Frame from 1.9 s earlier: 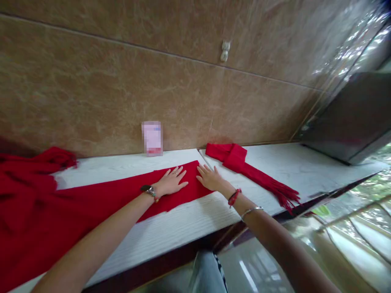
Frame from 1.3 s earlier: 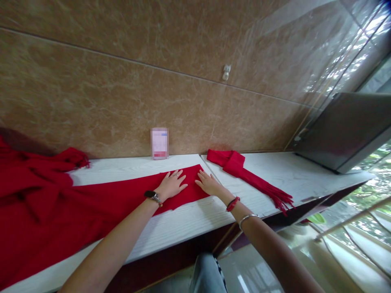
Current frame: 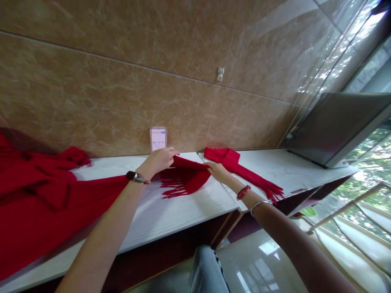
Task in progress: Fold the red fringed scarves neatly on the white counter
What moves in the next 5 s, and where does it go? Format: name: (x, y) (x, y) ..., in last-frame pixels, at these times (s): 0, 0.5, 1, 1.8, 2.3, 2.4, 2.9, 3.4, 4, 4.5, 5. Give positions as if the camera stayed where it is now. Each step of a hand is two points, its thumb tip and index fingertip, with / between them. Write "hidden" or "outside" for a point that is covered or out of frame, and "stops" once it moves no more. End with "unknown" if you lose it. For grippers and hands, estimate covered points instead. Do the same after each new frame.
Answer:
long red fringed scarf: (116, 191) (115, 193) (124, 187) (138, 188) (155, 185) (155, 183) (141, 183) (127, 191) (171, 192) (149, 189) (100, 196)
left hand: (171, 157)/(178, 155) (169, 166)/(176, 165) (168, 189)/(173, 188) (199, 163)/(197, 165) (196, 137)/(194, 136) (194, 133)/(191, 134) (177, 115)/(173, 118) (161, 118)/(158, 119) (209, 157)/(205, 157) unknown
right hand: (208, 168)/(201, 166) (209, 175)/(200, 168) (210, 185)/(203, 176) (203, 173)/(202, 174) (207, 153)/(209, 152) (207, 149)/(209, 149) (192, 145)/(188, 143) (167, 145)/(165, 139) (216, 172)/(215, 170) (206, 145)/(202, 143) (141, 114)/(135, 112)

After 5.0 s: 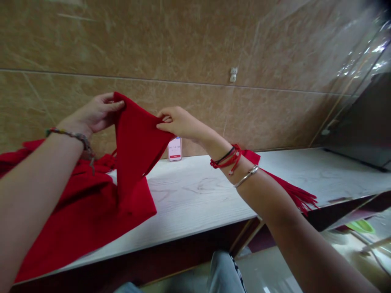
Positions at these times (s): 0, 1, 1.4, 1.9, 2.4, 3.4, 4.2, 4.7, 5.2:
long red fringed scarf: (128, 195) (188, 188) (184, 193) (183, 189) (169, 185) (168, 186) (166, 191) (152, 190) (154, 189)
left hand: (128, 108)/(132, 103) (222, 163)/(219, 163) (215, 166)/(211, 159) (210, 166)/(213, 164) (219, 180)/(215, 168) (219, 182)/(219, 175) (159, 190)/(164, 182) (188, 183)/(190, 174) (189, 189)/(191, 180)
right hand: (158, 127)/(153, 126) (238, 173)/(236, 171) (226, 162)/(227, 163) (225, 148)/(224, 147) (226, 166)/(227, 157) (228, 171)/(225, 164) (215, 184)/(210, 182) (202, 179)/(200, 171) (212, 175)/(209, 170)

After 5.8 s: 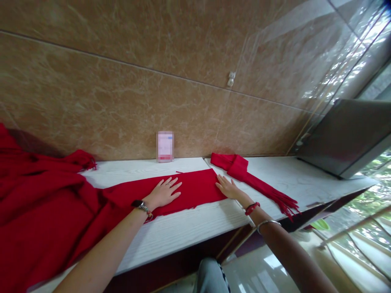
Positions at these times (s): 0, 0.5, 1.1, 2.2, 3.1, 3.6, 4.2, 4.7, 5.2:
long red fringed scarf: (141, 195) (137, 195) (134, 195) (128, 193) (128, 196) (147, 203) (132, 205) stops

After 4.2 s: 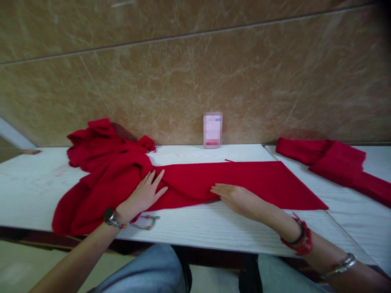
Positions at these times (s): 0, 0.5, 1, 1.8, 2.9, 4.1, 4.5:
long red fringed scarf: (180, 185) (176, 182) (178, 184) (181, 183) (185, 183) (186, 183) (190, 182)
left hand: (165, 187)/(163, 169) (148, 174)/(161, 168) unknown
right hand: (221, 196)/(209, 191) (217, 199)/(206, 190) (217, 200)/(208, 190) (217, 199)/(210, 192) (215, 202)/(210, 197) (223, 205)/(211, 203) (218, 204)/(209, 189)

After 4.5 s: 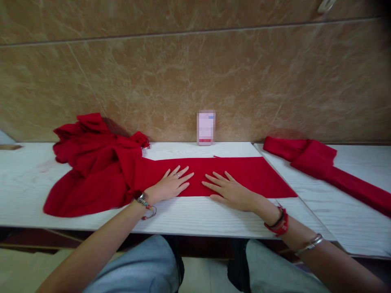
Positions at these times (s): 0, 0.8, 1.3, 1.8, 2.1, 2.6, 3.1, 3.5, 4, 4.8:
long red fringed scarf: (183, 175) (197, 176) stops
left hand: (187, 184)/(193, 173) (200, 169)/(199, 161) (199, 169)/(196, 160) (205, 169)/(200, 158) (204, 169)/(200, 159) (220, 173)/(220, 163) (217, 172)/(217, 163) (208, 168)/(205, 160) (198, 166)/(199, 159) (199, 168)/(199, 160)
right hand: (210, 196)/(201, 183) (206, 169)/(206, 159) (248, 163)/(247, 156) (225, 174)/(221, 164) (256, 171)/(253, 162) (232, 180)/(229, 170) (260, 171)/(258, 165) (227, 167)/(225, 158) (235, 160)/(237, 150) (248, 160)/(248, 153)

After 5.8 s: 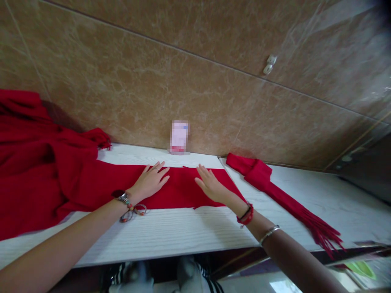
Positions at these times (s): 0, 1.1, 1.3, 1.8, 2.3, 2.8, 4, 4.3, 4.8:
long red fringed scarf: (168, 188) (168, 188) (168, 188) (168, 188) (168, 188) (168, 188) (136, 187) (137, 186) (139, 182)
left hand: (168, 179)/(170, 171) (157, 177)/(157, 169) (157, 177)/(157, 169) (152, 176)/(154, 168) (146, 170)/(149, 167) (144, 170)/(149, 167) (148, 167)/(152, 164) (147, 170)/(150, 168) (152, 162)/(155, 161)
right hand: (198, 182)/(196, 171) (166, 184)/(166, 171) (164, 185)/(164, 174) (164, 189)/(159, 179) (154, 216)/(146, 197) (152, 210)/(140, 204) (142, 206)/(141, 209) (142, 207)/(141, 210) (146, 202)/(142, 200)

